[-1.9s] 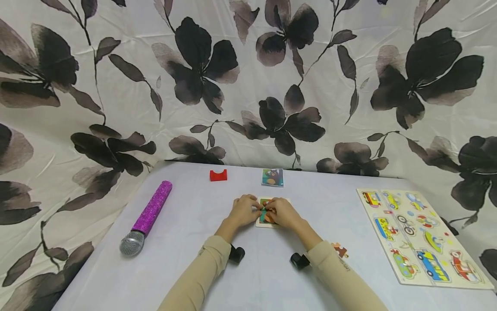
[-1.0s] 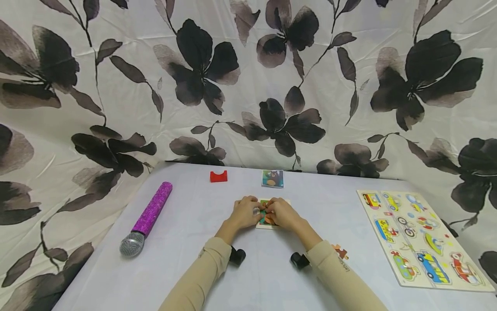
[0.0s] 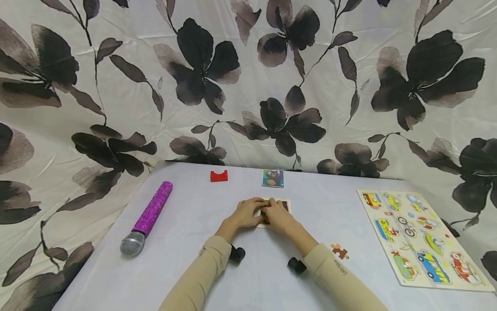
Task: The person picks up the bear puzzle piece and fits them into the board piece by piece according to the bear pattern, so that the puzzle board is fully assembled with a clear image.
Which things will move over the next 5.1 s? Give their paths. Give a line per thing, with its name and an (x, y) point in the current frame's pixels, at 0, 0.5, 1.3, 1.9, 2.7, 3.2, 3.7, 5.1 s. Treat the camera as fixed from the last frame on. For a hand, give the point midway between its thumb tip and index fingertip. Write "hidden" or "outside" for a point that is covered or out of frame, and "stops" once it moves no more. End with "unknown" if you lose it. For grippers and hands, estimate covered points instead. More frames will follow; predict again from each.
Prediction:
green and brown jigsaw piece: (263, 213) (264, 213) (264, 213) (263, 213) (264, 212) (264, 212) (272, 201) (263, 211)
right hand: (255, 214) (256, 214) (256, 213) (256, 211) (257, 214) (257, 213) (268, 198) (256, 209)

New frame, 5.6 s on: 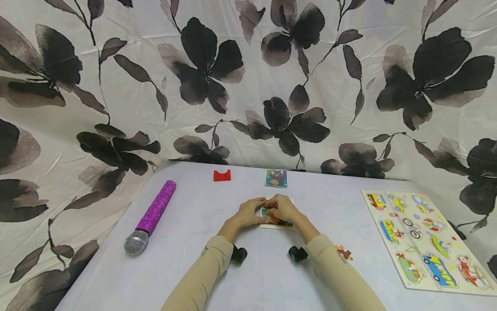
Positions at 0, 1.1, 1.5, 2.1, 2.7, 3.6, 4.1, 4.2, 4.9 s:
brown and orange jigsaw piece: (345, 253) (345, 253) (345, 253) (345, 253) (343, 249) (341, 241) (303, 194) (298, 194) (285, 199)
right hand: (258, 209) (259, 211) (259, 211) (262, 212) (278, 210) (326, 239) (296, 191) (293, 189) (275, 198)

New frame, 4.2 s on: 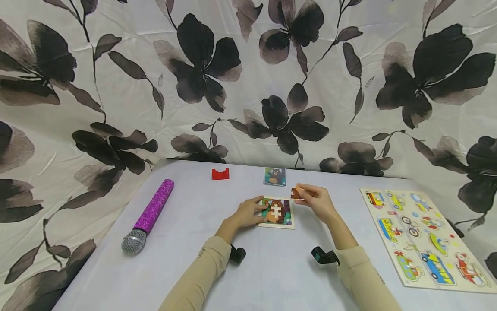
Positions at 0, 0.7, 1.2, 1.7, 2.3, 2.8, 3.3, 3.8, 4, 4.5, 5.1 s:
brown and orange jigsaw piece: (297, 194) (283, 198) (279, 204) (278, 206) stops
right hand: (291, 187) (273, 197) (268, 204) (266, 206) (268, 210) (267, 212) (268, 211) (267, 213) (265, 211) stops

